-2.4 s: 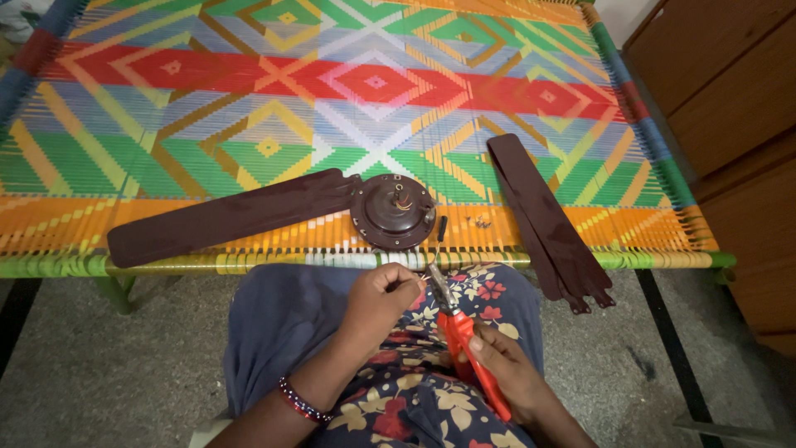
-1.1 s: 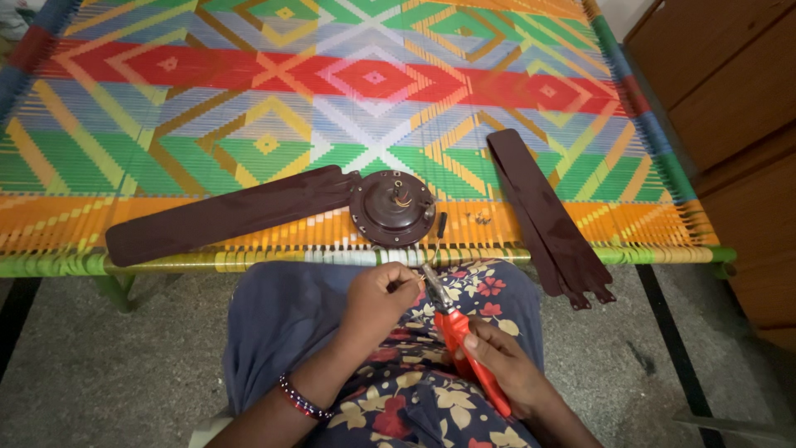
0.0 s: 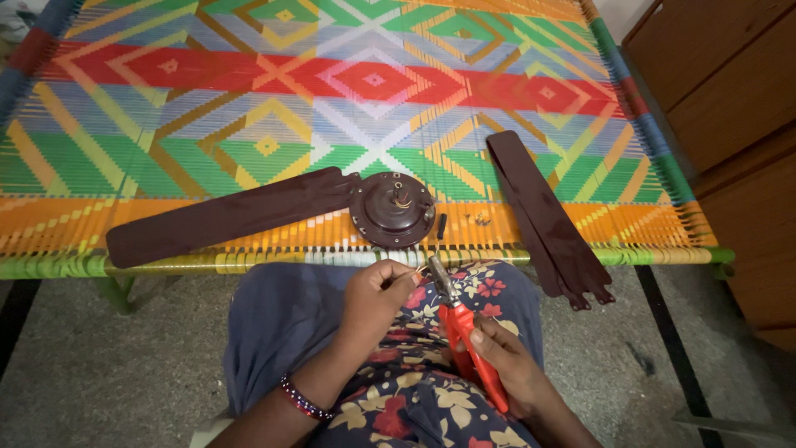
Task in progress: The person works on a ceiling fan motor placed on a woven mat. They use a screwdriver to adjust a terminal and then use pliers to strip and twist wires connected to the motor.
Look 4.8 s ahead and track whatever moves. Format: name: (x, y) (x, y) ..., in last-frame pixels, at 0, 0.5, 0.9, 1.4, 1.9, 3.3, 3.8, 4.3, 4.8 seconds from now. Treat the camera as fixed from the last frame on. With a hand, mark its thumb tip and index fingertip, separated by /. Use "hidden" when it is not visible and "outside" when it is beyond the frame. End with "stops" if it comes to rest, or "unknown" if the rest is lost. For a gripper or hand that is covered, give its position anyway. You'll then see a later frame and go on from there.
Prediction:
red-handled pliers: (459, 322) (458, 321) (458, 322) (456, 322) (454, 325) (463, 325) (431, 272) (419, 258) (420, 262)
small capacitor with thin wires: (420, 270) (421, 270) (421, 273) (390, 336) (389, 337) (403, 271) (383, 226) (382, 217) (379, 221)
left hand: (414, 278)/(416, 280) (414, 279)/(416, 280) (414, 282)/(415, 284) (414, 279)/(417, 286) (412, 278)/(415, 285) (388, 275)/(393, 274) (374, 225)/(374, 227) (375, 215)/(376, 219) (374, 222)/(371, 226)
right hand: (475, 331)/(460, 340) (478, 332)/(463, 342) (477, 331)/(459, 341) (476, 329)/(456, 334) (474, 331)/(454, 338) (476, 338)/(466, 343) (441, 273)/(440, 285) (427, 258)/(422, 264) (431, 262)/(426, 269)

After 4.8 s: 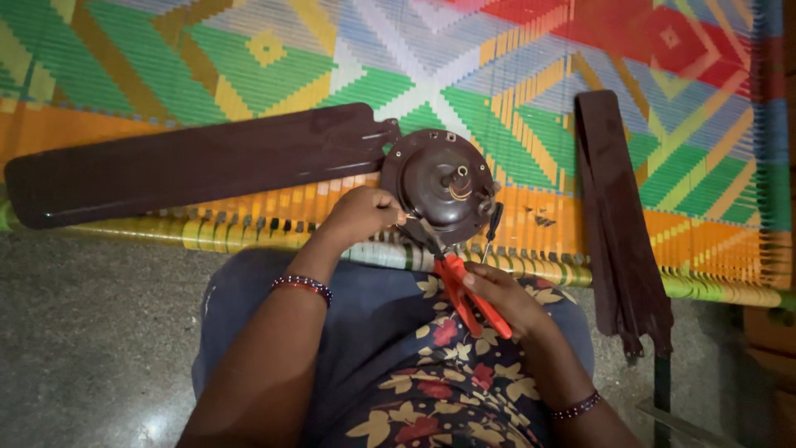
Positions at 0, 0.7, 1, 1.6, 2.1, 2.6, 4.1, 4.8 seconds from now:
red-handled pliers: (451, 270) (444, 270) (444, 275) (440, 273) (432, 260) (417, 238) stops
small capacitor with thin wires: (409, 217) (409, 221) (408, 223) (411, 227) (409, 215) (403, 202) stops
left hand: (402, 219)/(397, 221) (405, 220)/(401, 225) (405, 223)/(402, 227) (404, 227)/(404, 230) (404, 213)/(403, 215) (398, 203)/(396, 203) (399, 206)/(399, 207) (401, 209)/(398, 210)
right hand: (466, 277)/(455, 275) (459, 270)/(451, 272) (452, 273)/(446, 284) (461, 273)/(445, 293) (448, 259)/(432, 269) (434, 239)/(415, 249) stops

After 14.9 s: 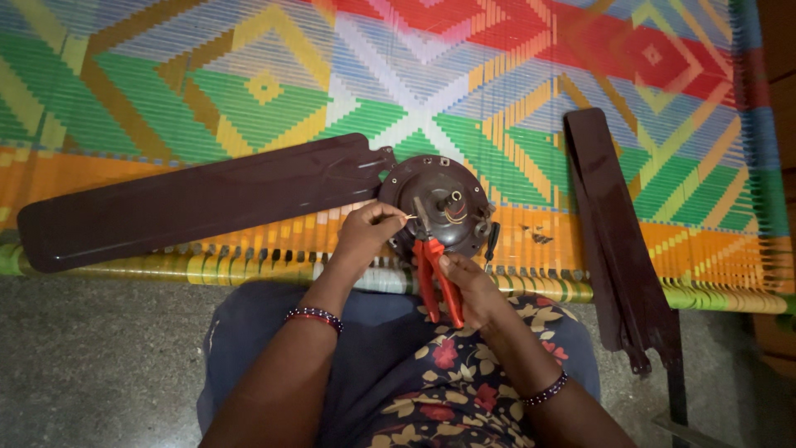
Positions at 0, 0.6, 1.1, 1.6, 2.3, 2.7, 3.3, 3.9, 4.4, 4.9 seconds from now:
right hand: (443, 255)/(426, 261) (439, 258)/(425, 264) (431, 272)/(420, 264) (437, 279)/(421, 258) (428, 274)/(414, 258) (427, 272)/(419, 259) (426, 270)/(421, 264) (430, 264)/(420, 254) stops

